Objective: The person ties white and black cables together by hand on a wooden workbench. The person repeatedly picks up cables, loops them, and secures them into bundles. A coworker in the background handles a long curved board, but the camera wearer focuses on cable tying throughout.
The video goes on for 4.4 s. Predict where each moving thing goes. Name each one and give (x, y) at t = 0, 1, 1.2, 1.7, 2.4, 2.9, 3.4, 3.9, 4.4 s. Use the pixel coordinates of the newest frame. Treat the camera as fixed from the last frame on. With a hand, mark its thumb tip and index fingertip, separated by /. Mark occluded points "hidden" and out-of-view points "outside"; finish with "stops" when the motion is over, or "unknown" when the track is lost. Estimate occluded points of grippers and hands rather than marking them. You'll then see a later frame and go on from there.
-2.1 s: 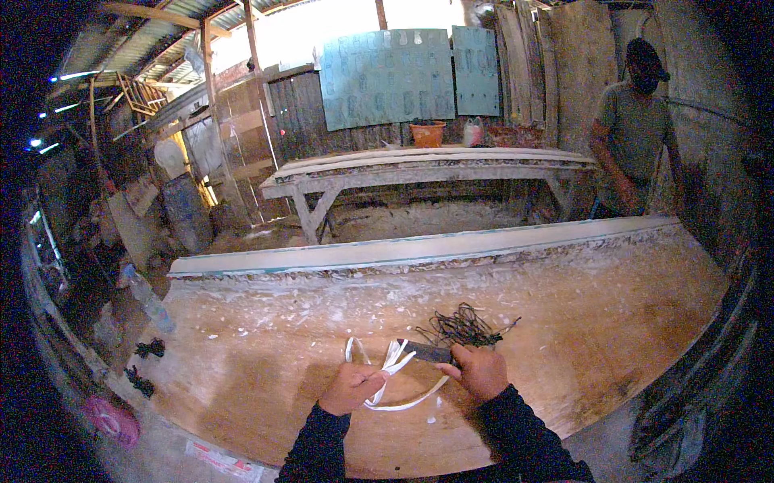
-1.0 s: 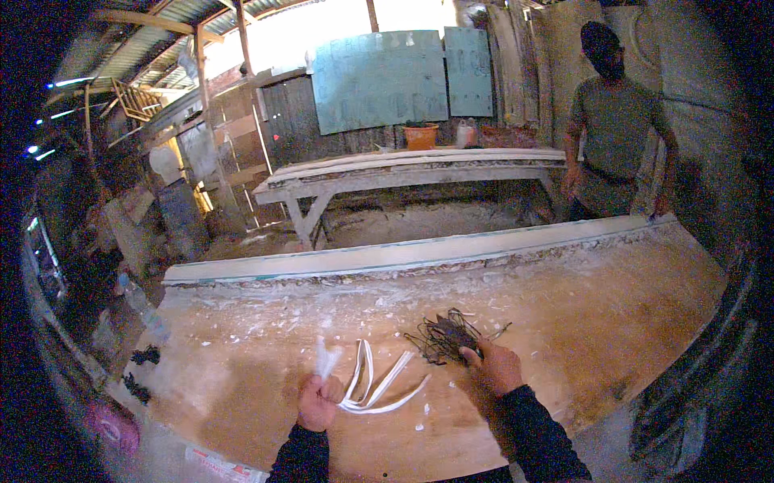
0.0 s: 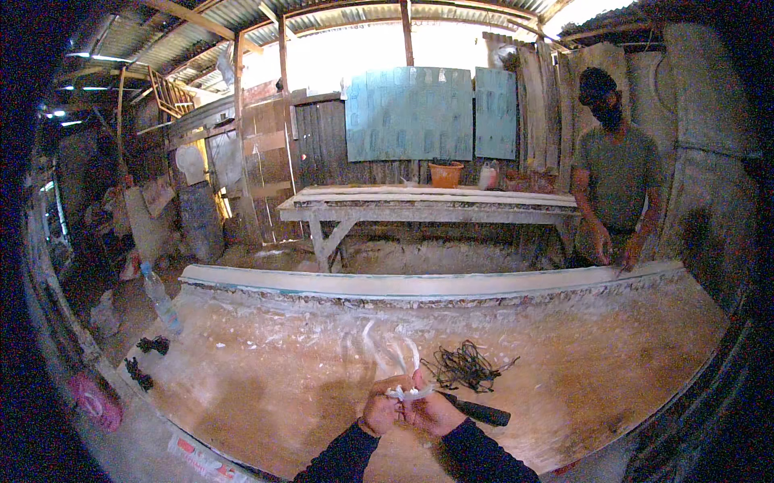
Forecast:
black-handled knife: (472, 409) (472, 409) (472, 409) (447, 400) (459, 340) (438, 368) (440, 373) (454, 364) (463, 365)
bunch of white plastic strips: (402, 384) (397, 382) (390, 382) (351, 371) (361, 373) (383, 377) (396, 384) (423, 393) (432, 396)
left hand: (403, 395)/(406, 382) (402, 368)/(414, 363) (399, 366)/(412, 367) (364, 352)/(380, 367) (385, 353)/(380, 377) (396, 363)/(384, 388) (412, 378)/(394, 399) (433, 392)/(432, 400) (442, 395)/(431, 411)
right hand: (413, 376)/(395, 393) (395, 397)/(395, 410) (393, 402)/(394, 412) (448, 402)/(453, 381) (466, 368)/(474, 346) (456, 394)/(451, 374) (450, 389)/(457, 371) (459, 376)/(471, 368) (474, 379)/(485, 376)

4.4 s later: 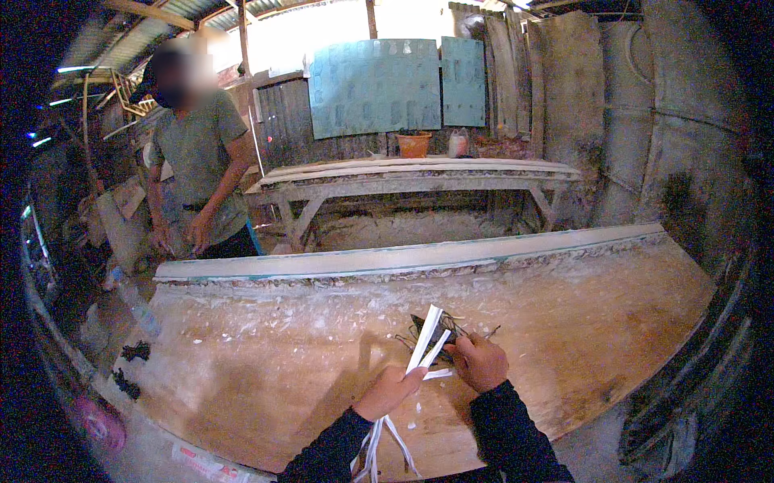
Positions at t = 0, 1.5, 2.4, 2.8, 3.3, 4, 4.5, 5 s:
black-handled knife: (440, 339) (577, 356) stops
bunch of white plastic strips: (405, 377) (327, 373) (321, 381) (316, 363) stops
white plastic strip: hidden hidden (210, 274) (372, 356) (394, 362) stops
left hand: (421, 372)/(412, 389) (316, 354)/(317, 352) (221, 287)/(224, 263) (368, 360)/(367, 335) (390, 357)/(389, 350) (388, 367)/(390, 357) (386, 361)/(385, 349) (397, 373)/(395, 355)
right hand: (454, 352)/(465, 349) (350, 393)/(357, 385) (333, 393)/(329, 378) (336, 395)/(330, 384) (390, 366)/(392, 358) (400, 360)/(401, 364) (393, 377)/(397, 371) (396, 370)/(402, 368)

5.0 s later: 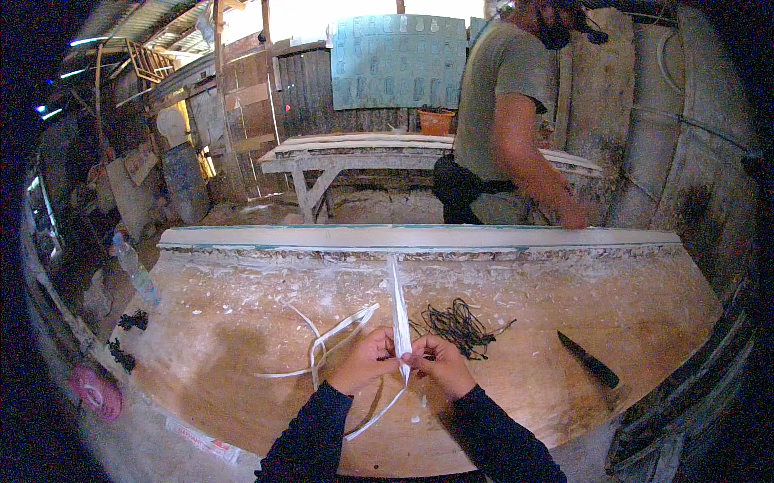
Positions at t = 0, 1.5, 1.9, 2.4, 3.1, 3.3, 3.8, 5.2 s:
white plastic strip: (404, 356) (410, 350) (413, 353) (412, 357) (416, 359) (416, 360) (415, 361) (222, 325)
left hand: (406, 362)/(405, 343) (404, 349)/(403, 355) (409, 355)/(411, 349) (410, 360)/(412, 346) (419, 360)/(413, 359) (417, 361)/(410, 362) (416, 363)/(415, 360) (219, 306)/(221, 301)
right hand: (405, 359)/(412, 357) (418, 348)/(422, 350) (414, 363)/(421, 359) (421, 358)/(424, 356) (422, 358)/(425, 361) (422, 360)/(424, 362) (422, 363)/(426, 363) (429, 378)/(433, 373)

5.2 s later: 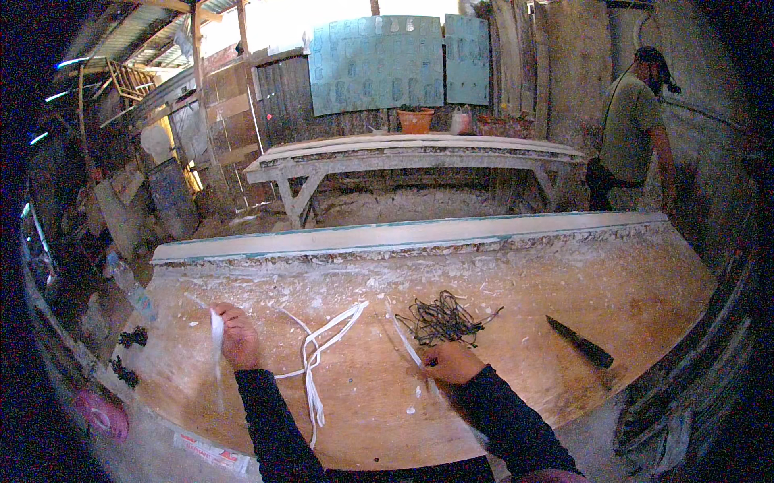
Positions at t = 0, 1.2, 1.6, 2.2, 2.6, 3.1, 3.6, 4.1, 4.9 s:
white plastic strip: (218, 332) (409, 353) (411, 355) (303, 348) (235, 327) (382, 349) (385, 334) (393, 335) (413, 341)
thin white plastic strip: (418, 361) (419, 386) stops
thin white plastic strip: hidden hidden hidden (405, 366) (427, 362) (431, 384) stops
left hand: (214, 315)/(215, 309) (405, 356)/(403, 352) (409, 358)/(409, 356) (243, 302)/(250, 303) (214, 311)/(219, 307) (383, 353)/(385, 348) (365, 338)/(373, 332) (375, 346)/(377, 338) (404, 347)/(408, 345)
right hand: (421, 370)/(425, 365) (414, 355)/(418, 355) (412, 358)/(419, 357) (423, 371)/(430, 367) (425, 368)/(431, 363) (432, 324)/(418, 318) (472, 305)/(461, 309) (504, 292)/(499, 277) (420, 346)/(419, 344)

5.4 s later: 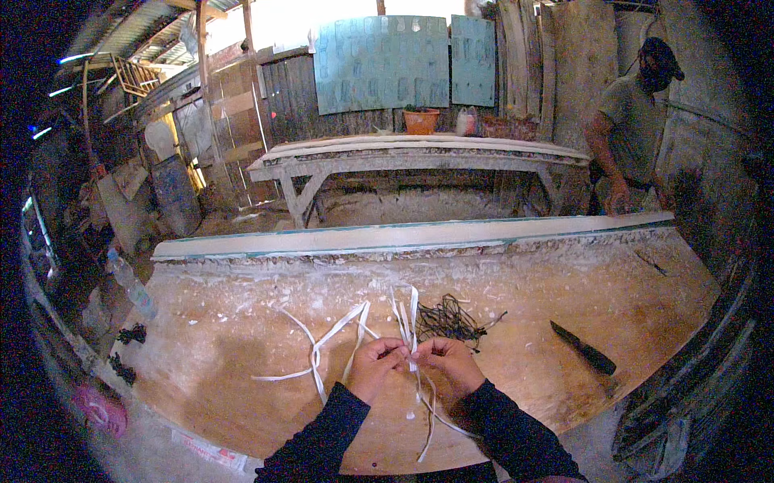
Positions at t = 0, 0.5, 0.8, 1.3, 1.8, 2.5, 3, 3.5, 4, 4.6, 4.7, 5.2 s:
white plastic strip: (411, 351) (412, 350) (411, 350) (436, 359) (432, 353) (404, 339) (386, 332) (394, 344) (401, 334) (417, 344) (421, 346) (414, 362)
left hand: (405, 351)/(407, 349) (409, 352)/(411, 349) (412, 358)/(412, 360) (424, 384)/(422, 385) (421, 378)/(420, 379) (400, 346)/(405, 348) (398, 346)/(398, 347) (411, 360)/(411, 356) (405, 355)/(402, 350) (403, 360)/(391, 346) (405, 363)/(393, 348) (406, 374)/(408, 369)
right hand: (416, 357)/(417, 356) (417, 356)/(419, 354) (422, 353)/(419, 341) (459, 328)/(455, 315) (462, 318)/(467, 306) (413, 368)/(403, 361) (418, 352)/(410, 349) (421, 349)/(416, 351) (419, 360)/(418, 357) (419, 372)/(409, 361) (420, 375)/(412, 363) (417, 362)/(421, 358)

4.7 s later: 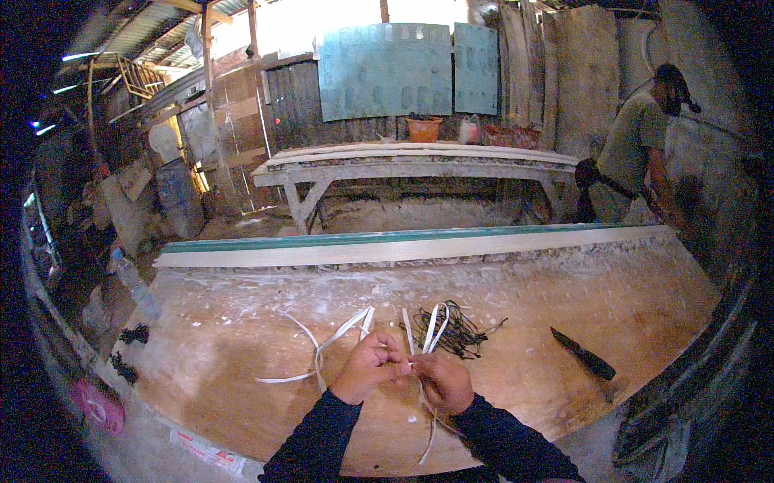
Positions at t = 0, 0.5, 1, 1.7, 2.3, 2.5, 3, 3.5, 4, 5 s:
white plastic strip: (423, 350) (417, 366) (417, 362) (414, 358) (413, 363) (412, 362) (412, 360) (411, 363) (404, 359) (426, 350)
left hand: (408, 367)/(396, 352) (409, 377)/(411, 372) (415, 369)/(408, 361) (408, 361)/(385, 331) (405, 362)/(403, 360) (406, 359)/(403, 359) (410, 364)/(411, 358) (406, 361)/(407, 363) (397, 351)/(395, 350) (414, 371)/(413, 346)
right hand: (422, 379)/(414, 367) (419, 366)/(423, 362) (422, 358)/(419, 358) (418, 360)/(417, 358) (417, 364)/(413, 367) (419, 364)/(413, 363) (419, 364)/(420, 362) (413, 367)/(419, 356) (412, 375)/(418, 364) (430, 345)/(430, 343)

